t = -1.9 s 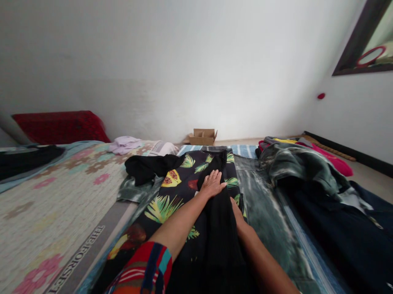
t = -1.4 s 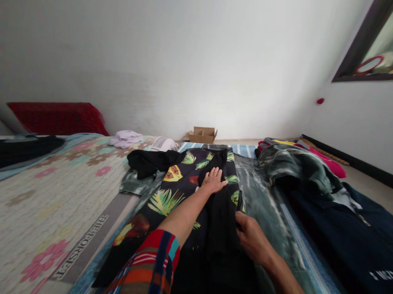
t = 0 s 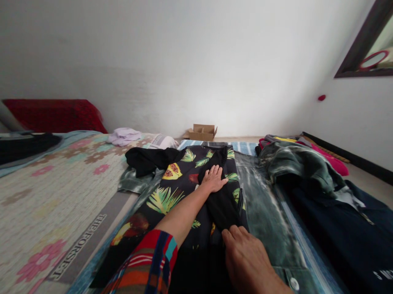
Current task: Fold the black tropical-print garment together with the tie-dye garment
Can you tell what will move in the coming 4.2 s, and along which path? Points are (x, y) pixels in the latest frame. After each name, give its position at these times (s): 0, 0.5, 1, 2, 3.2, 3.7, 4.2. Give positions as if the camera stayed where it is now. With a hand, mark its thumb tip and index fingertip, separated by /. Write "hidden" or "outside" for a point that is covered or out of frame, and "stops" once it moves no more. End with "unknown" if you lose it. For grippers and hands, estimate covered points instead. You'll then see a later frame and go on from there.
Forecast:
right hand: (233, 251)/(222, 247) (226, 226)/(217, 226) (203, 224)/(211, 204) (194, 232)/(205, 211) (200, 240)/(209, 219) (178, 198)/(185, 194) (166, 197)/(173, 186)

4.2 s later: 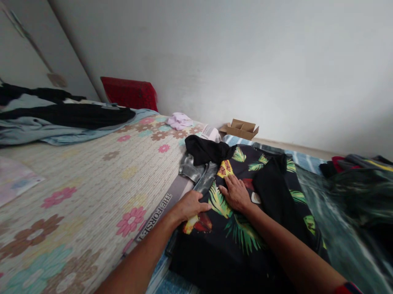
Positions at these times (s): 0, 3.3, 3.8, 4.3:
right hand: (221, 187)/(225, 177) outside/(310, 275) stops

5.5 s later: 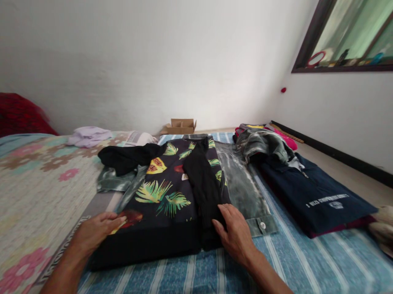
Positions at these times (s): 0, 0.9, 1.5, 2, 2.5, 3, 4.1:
right hand: (217, 221)/(217, 207) (218, 221)/(216, 209) (217, 217)/(213, 208) (213, 214)/(209, 207) (212, 215)/(201, 209) (184, 229)/(175, 219) (268, 215)/(259, 199)

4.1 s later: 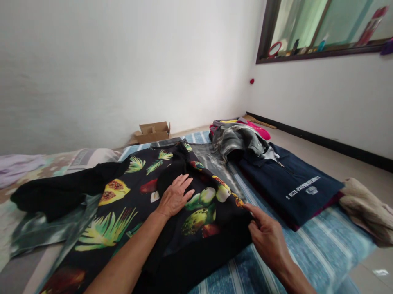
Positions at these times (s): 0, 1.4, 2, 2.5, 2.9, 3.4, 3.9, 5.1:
black tropical-print jacket: (150, 211) (153, 210) (147, 218) (149, 218) (148, 219) (148, 218) (147, 218) hidden
left hand: (193, 191)/(193, 180) (232, 197)/(224, 185) (222, 186)/(220, 186) (194, 175)/(189, 168) (190, 170)/(180, 158) (182, 177)/(185, 166) (180, 178)/(183, 174) unknown
right hand: (253, 223)/(242, 206) (256, 222)/(245, 210) (245, 216)/(244, 219) (204, 258)/(196, 252) (200, 258)/(195, 251) (191, 269)/(183, 262) (188, 211)/(183, 210) (170, 220)/(175, 203)

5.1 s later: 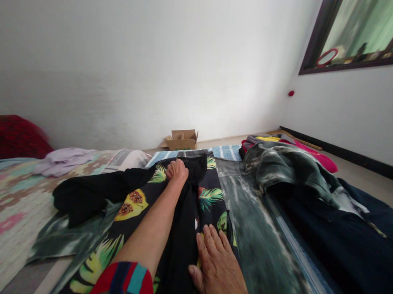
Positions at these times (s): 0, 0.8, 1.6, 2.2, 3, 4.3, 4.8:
black tropical-print jacket: hidden (164, 238) (164, 238) (164, 238) (160, 249) hidden (149, 263)
right hand: (187, 267)/(196, 236) (189, 267)/(197, 236) (191, 268)/(196, 236) outside/(202, 276) outside/(199, 277) unknown

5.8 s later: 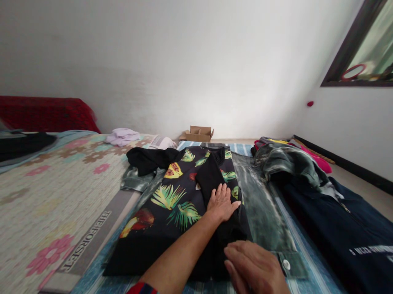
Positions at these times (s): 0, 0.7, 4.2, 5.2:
left hand: (239, 201)/(229, 189) (236, 202)/(229, 190) (226, 180)/(220, 170) (225, 167)/(217, 163)
right hand: (229, 257)/(220, 255) (223, 212)/(217, 214) unknown

